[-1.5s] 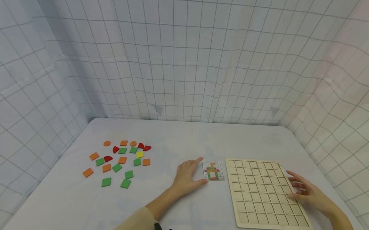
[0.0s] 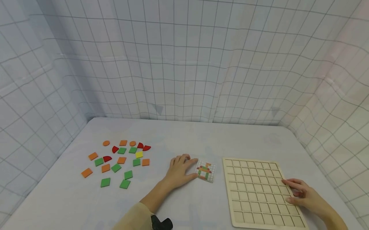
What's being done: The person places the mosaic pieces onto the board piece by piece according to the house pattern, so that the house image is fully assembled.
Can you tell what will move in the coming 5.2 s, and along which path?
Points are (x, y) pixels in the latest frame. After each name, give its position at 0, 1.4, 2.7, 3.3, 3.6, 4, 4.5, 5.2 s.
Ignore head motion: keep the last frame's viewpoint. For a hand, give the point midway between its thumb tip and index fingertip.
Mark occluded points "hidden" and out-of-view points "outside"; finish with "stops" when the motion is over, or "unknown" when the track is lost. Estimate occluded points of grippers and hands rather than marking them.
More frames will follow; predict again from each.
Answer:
house pattern card: (205, 171) (180, 160) (168, 154) (166, 152) stops
wooden grid board: (260, 192) (236, 186) (216, 176) (211, 173) (208, 172) stops
left hand: (192, 167) (168, 159) (156, 152) (154, 152) (154, 152) (153, 152) (153, 152) (146, 153)
right hand: (278, 187) (254, 182) (233, 171) (227, 168) (225, 167) (224, 167) (224, 167) (228, 170)

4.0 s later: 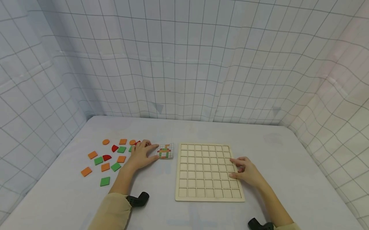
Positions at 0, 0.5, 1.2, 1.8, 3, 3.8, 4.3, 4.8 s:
left hand: (153, 151) (153, 150) (146, 152) (128, 158) (121, 174) (120, 173) (121, 174) (123, 175)
right hand: (224, 166) (224, 166) (228, 170) (230, 175) stops

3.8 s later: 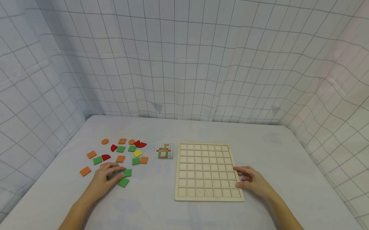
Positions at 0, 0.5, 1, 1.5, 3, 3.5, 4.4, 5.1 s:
green square tile: (127, 173) (127, 173) (127, 175) (128, 175) (184, 168) (189, 173) stops
left hand: (120, 173) (121, 173) (123, 175) (122, 176) (179, 169) (184, 173) stops

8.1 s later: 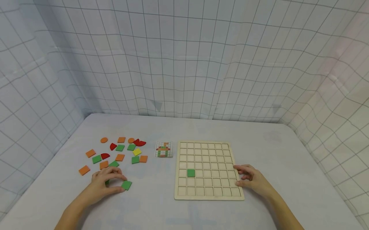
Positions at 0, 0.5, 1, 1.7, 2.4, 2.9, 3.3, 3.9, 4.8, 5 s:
green square tile: (126, 185) (140, 175) (171, 176) (190, 181) stops
left hand: (120, 185) (135, 176) (166, 176) (183, 181) (185, 183) (185, 182) (185, 182) (182, 177) (129, 162) (128, 162)

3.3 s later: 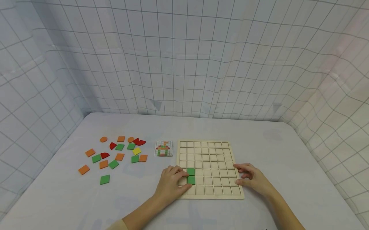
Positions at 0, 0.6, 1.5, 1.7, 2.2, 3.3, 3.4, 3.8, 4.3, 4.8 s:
green square tile: (135, 159) (135, 159) (135, 159) (136, 159) (136, 159) (163, 166) (169, 169) (187, 184) (190, 190) (192, 191)
left hand: (185, 181) (182, 177) (128, 161) (128, 161) (128, 161) (156, 168) (162, 170) (180, 185) (184, 191) (185, 191)

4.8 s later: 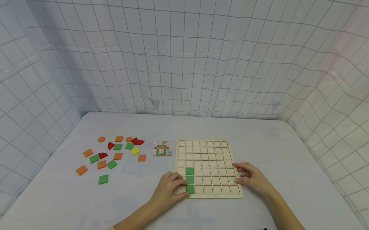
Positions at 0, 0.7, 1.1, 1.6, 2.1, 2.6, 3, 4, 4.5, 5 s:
orange square tile: (142, 158) (142, 158) (142, 158) (142, 158) (142, 158) (142, 158) (142, 158) (192, 176) (200, 188) (200, 190)
left hand: (183, 190) (183, 190) (183, 189) (153, 161) (137, 157) (136, 158) (136, 158) (186, 177) (194, 188) (193, 190)

